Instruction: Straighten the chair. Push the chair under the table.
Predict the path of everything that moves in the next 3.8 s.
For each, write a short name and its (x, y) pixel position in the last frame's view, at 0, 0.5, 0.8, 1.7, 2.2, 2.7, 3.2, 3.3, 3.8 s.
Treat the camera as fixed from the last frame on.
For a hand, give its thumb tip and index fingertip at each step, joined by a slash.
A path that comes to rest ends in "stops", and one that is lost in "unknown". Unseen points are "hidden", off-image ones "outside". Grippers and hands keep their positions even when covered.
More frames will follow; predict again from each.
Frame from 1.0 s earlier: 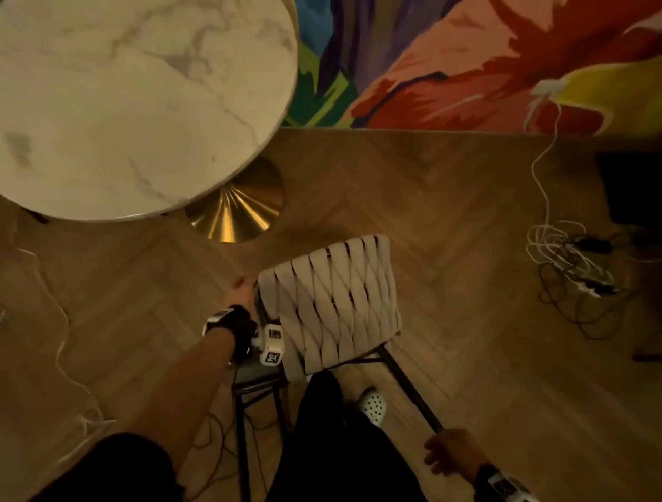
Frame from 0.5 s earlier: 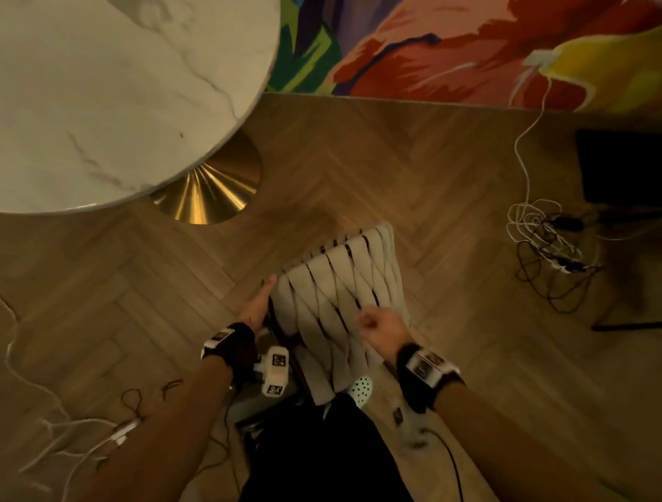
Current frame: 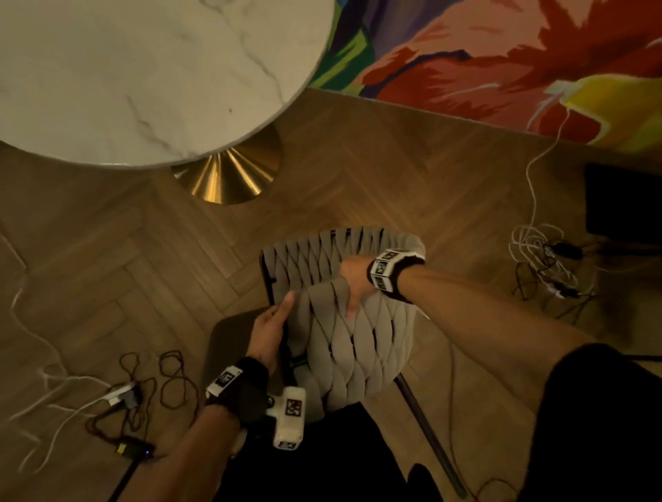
grey chair with woven backrest: (321, 331) (388, 204) (394, 210) (395, 277) (407, 289) (404, 267) (399, 196) (398, 183) (406, 115)
left hand: (294, 295)/(300, 304) (265, 232)/(278, 238) (314, 299)/(326, 306) (307, 372)/(307, 370) (302, 400)/(290, 377) (307, 366)/(314, 364) (324, 286)/(316, 279) (327, 274)/(318, 265) (340, 229)/(328, 191)
right hand: (345, 319)/(352, 293) (393, 291)/(396, 281) (382, 308)/(385, 304) (415, 386)/(409, 393) (468, 416)/(462, 414) (477, 337)/(448, 353) (482, 255)/(459, 281) (485, 239)/(462, 266) (481, 158)/(464, 195)

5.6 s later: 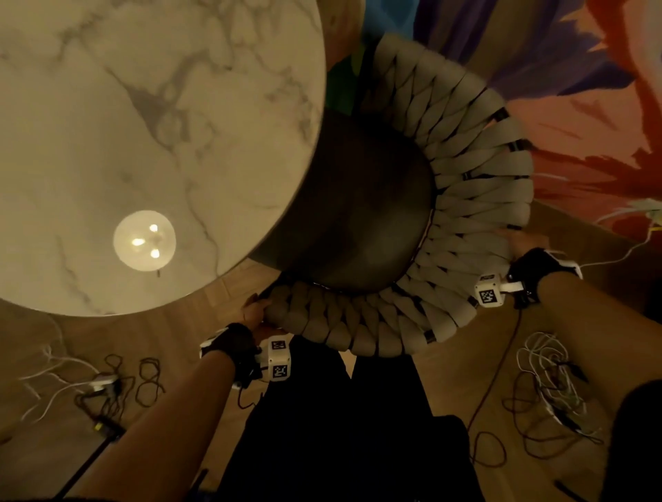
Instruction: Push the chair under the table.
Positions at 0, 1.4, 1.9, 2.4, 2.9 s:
grey chair with woven backrest: (393, 207) (402, 225) (398, 214) (393, 214) (387, 221)
left hand: (275, 301)/(266, 294) (284, 322)/(286, 322) (277, 312)/(281, 313) (267, 308)/(271, 309) (267, 303)/(271, 303)
right hand: (493, 224)/(513, 240) (512, 246)/(519, 246) (512, 228)/(516, 226) (507, 231)/(509, 227) (474, 285)/(517, 255)

